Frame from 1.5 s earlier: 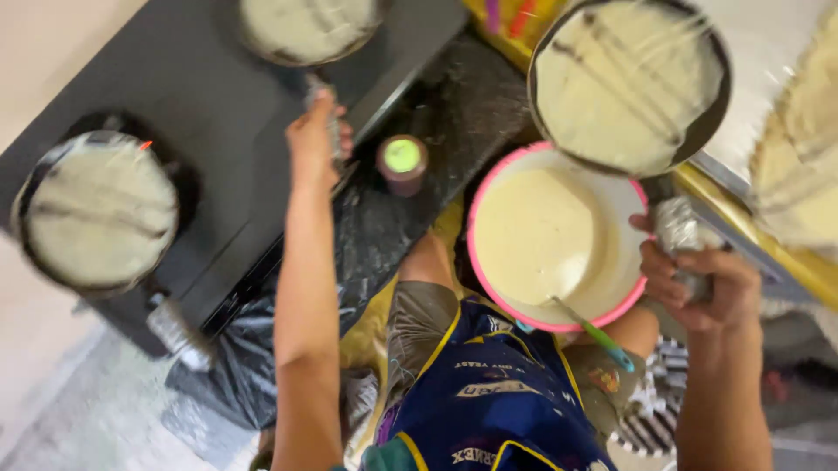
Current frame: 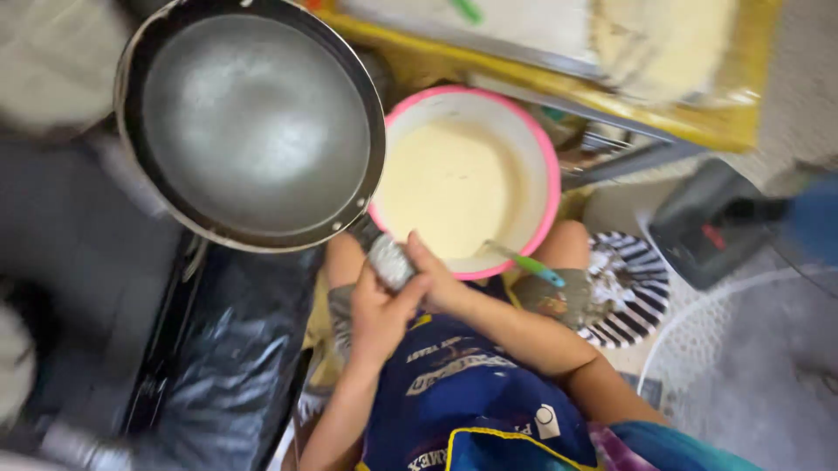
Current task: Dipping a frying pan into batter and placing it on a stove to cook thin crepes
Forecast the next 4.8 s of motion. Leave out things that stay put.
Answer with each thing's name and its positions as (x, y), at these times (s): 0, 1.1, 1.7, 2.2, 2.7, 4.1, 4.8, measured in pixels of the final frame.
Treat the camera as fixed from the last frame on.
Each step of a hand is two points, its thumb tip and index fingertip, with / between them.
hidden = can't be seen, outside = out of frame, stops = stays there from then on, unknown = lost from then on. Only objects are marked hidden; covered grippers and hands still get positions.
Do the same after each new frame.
black frying pan with foil-wrapped handle: (251, 124) (470, 232) (365, 203) (240, 242) (426, 208) (436, 153) (494, 200)
brown squeeze bottle with green cap: hidden (521, 230) (478, 186) (365, 184) (265, 182) stops
ladle with green handle: (524, 262) (524, 262) (524, 262) (518, 245) (512, 228) (502, 199) (529, 189)
left hand: (431, 285)/(398, 252) (440, 320)/(432, 322) (370, 328)/(366, 337) (323, 377)/(306, 383) (398, 289)/(375, 294) (434, 255)/(437, 264) (458, 271)/(443, 284)
right hand: (418, 230)/(385, 251) (512, 260)/(532, 229) (442, 188)/(470, 148) (338, 214)/(337, 177) (567, 243)/(564, 238) (586, 256)/(573, 227) (575, 250)/(581, 224)

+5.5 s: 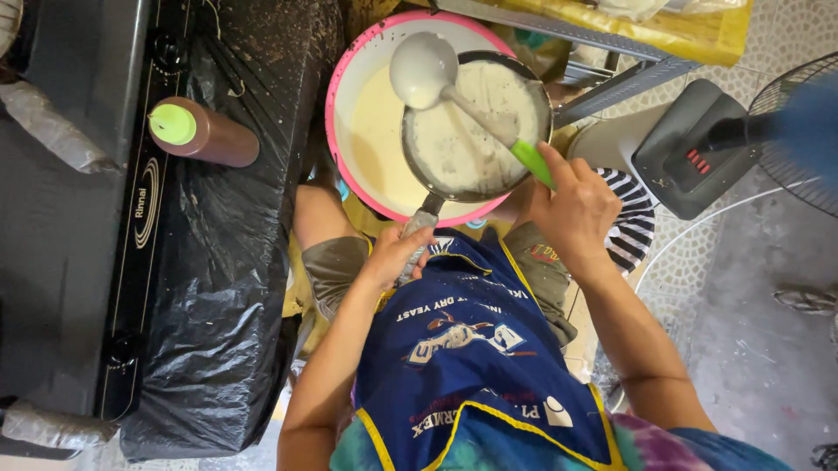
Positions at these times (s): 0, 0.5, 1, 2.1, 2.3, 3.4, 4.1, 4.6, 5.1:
black frying pan with foil-wrapped handle: (477, 127) (424, 138) (398, 146) (332, 173) (18, 253) hidden hidden outside outside
black frying pan with foil-wrapped handle: (55, 424) (55, 424) (55, 424) outside outside outside outside (60, 246) (328, 180)
brown squeeze bottle with green cap: (206, 133) (206, 133) (206, 133) (206, 133) (206, 133) (206, 133) (206, 133) (206, 133) (415, 154)
ladle with green handle: (474, 115) (485, 172) (482, 193) (507, 203) stops
left hand: (429, 228)/(431, 240) (364, 216)/(342, 204) (355, 220)/(342, 211) (354, 246)/(355, 243) (211, 317)/(235, 324) (185, 367)/(231, 334) (393, 206)/(372, 175) (265, 356)/(241, 341) (344, 302)/(341, 318)
right hand: (543, 175)/(544, 146) (526, 200)/(521, 184) (517, 210)/(507, 197) outside outside (652, 41)/outside (538, 17)/(518, 26) (224, 189)/(243, 126) (375, 189)/(398, 122)

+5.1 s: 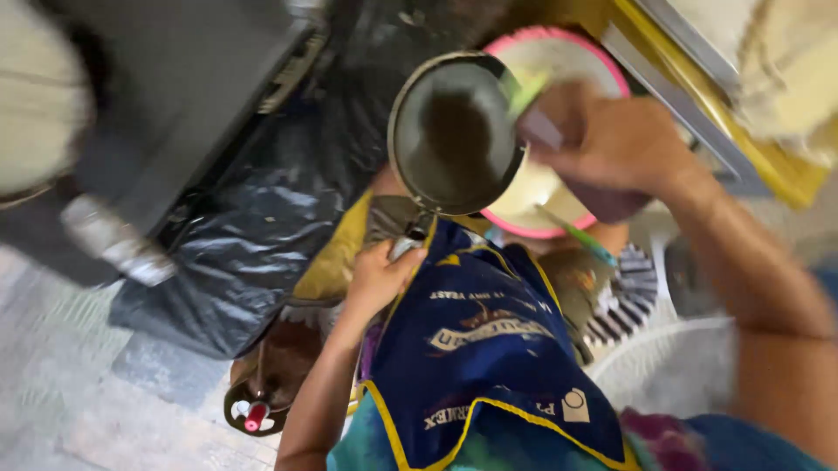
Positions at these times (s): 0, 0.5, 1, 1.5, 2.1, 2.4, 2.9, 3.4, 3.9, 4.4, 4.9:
black frying pan with foil-wrapped handle: (457, 133) (566, 168) (408, 59) outside (576, 89) (603, 99) (676, 301) (690, 331) (676, 322) (697, 306) (578, 70)
brown squeeze bottle with green cap: (583, 147) (643, 204) (591, 66) (500, 42) (401, 17) stops
green plastic spatula: outside outside outside outside outside (753, 21) (690, 321) (707, 381) (676, 317) (735, 357) (710, 28)
left hand: (423, 252)/(410, 266) (502, 246)/(483, 257) (399, 227)/(393, 247) (406, 205)/(411, 221) (514, 191)/(506, 210) (544, 195)/(529, 213) (615, 303)/(589, 313) (633, 332)/(606, 332) (624, 341)/(593, 322) (635, 320)/(609, 318) (487, 200)/(489, 234)
right hand: (532, 160)/(574, 111) (615, 223)/(647, 193) (564, 73)/(592, 32) outside outside (719, 72)/(743, 23) (662, 350)/(664, 344) (657, 389)/(662, 386) (634, 327)/(642, 321) (679, 367)/(689, 365) (683, 94)/(706, 51)

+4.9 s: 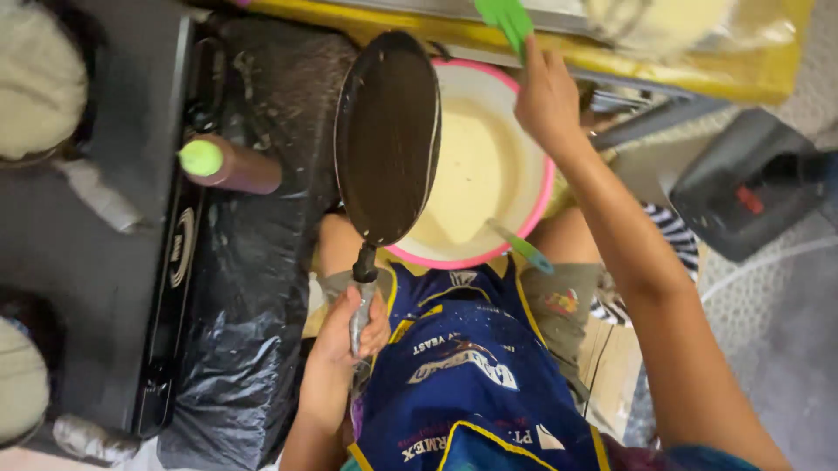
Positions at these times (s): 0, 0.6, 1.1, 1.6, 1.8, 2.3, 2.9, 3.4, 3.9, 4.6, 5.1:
black frying pan with foil-wrapped handle: (388, 137) (398, 184) (412, 173) (395, 151) (385, 154) (420, 133) (477, 176) (496, 169) (420, 181) (438, 184) (435, 176)
ladle with green handle: (520, 246) (517, 236) (541, 211) (474, 189) (472, 167) (471, 201) (509, 170) (501, 176) (538, 183) (497, 248) (507, 252)
green plastic spatula: (508, 21) hidden hidden hidden hidden hidden hidden hidden hidden hidden outside
left hand: (352, 293)/(375, 317) (389, 289)/(378, 303) (378, 262)/(354, 270) (377, 236)/(379, 255) (369, 243)/(378, 261) (418, 245)/(424, 258) (432, 264)/(421, 278) (443, 273)/(440, 284) (387, 274)/(363, 280) (367, 267)/(357, 260) (419, 284)/(419, 286)
right hand: (535, 81)/(532, 33) (542, 244)/(544, 240) (624, 244)/(627, 225) (562, 246)/(548, 213) (559, 231)/(547, 197) (562, 265)/(544, 235) (564, 241)/(569, 214) (572, 259)/(570, 224) (583, 257)/(591, 228) (518, 270)/(522, 251) (154, 225)/(187, 205)

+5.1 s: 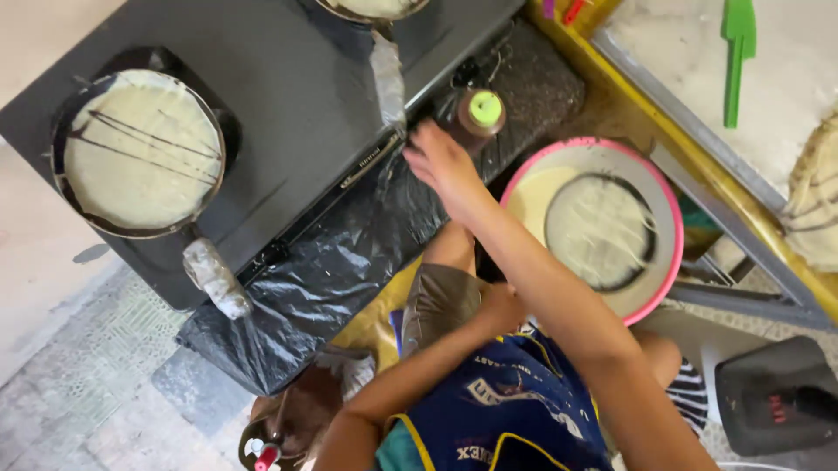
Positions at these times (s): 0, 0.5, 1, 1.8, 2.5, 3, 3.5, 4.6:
black frying pan with foil-wrapped handle: (372, 7) (554, 21) (728, 157) outside (487, 85) (360, 184) (581, 263) (321, 141)
black frying pan with foil-wrapped handle: (600, 232) (462, 20) outside (381, 93) stops
brown squeeze bottle with green cap: (474, 120) (474, 120) (474, 120) (474, 120) (482, 117) (488, 114) (641, 282) (464, 136)
left hand: (537, 310)/(530, 312) (434, 117)/(434, 144) (352, 47)/(359, 47) (495, 271)/(480, 269) (555, 296)/(538, 264) (380, 323)/(374, 345) (517, 331)/(502, 338) (387, 289)/(379, 290)
right hand: (425, 126)/(424, 124) (557, 10)/(494, 3) (754, 323)/(706, 272) (806, 285)/outside (520, 268)/(505, 281) (466, 126)/(500, 103) (617, 309)/(636, 255) (438, 162)/(483, 112)

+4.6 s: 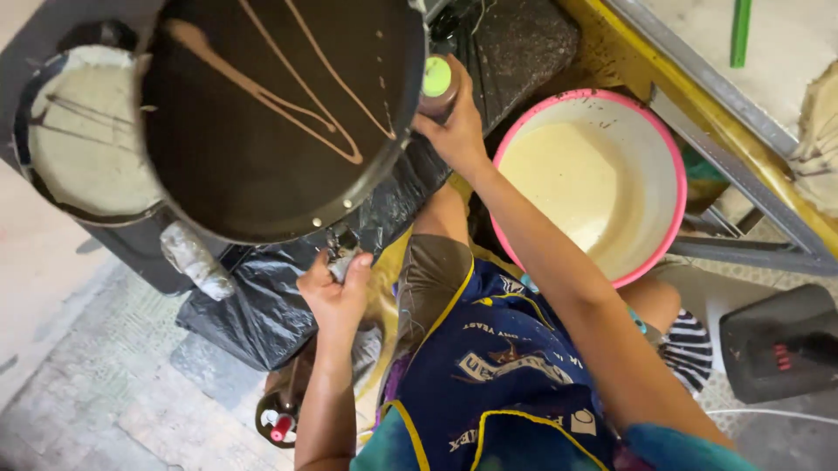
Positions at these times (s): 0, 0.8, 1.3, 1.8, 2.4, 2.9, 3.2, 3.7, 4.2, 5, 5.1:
black frying pan with foil-wrapped handle: (281, 105) (611, 202) (588, 195) (592, 196) (571, 178) (565, 146) (569, 162) (619, 193) (624, 213) (594, 194) (593, 190)
ladle with green handle: (613, 293) (613, 293) (613, 293) (630, 252) (657, 260) (671, 206) (670, 208) (656, 230) (703, 229) (693, 238) (668, 247)
left hand: (367, 257)/(359, 258) (521, 301)/(505, 314) (510, 277)/(482, 283) (507, 267)/(471, 268) (508, 235)/(490, 249) (512, 211)/(498, 234) (515, 245)/(512, 267) (560, 238)/(543, 261) (546, 276)/(528, 287) (529, 259)/(497, 259) (514, 250)/(483, 242)
right hand: (413, 120)/(457, 61) (689, 370)/(686, 370) (679, 321)/(683, 304) (670, 287)/(669, 283) (721, 331)/(726, 306) (710, 291)/(729, 267) (717, 301)/(733, 276) (685, 317)/(708, 296) (707, 322)/(736, 302) (698, 315)/(719, 302) (681, 312)/(699, 302)

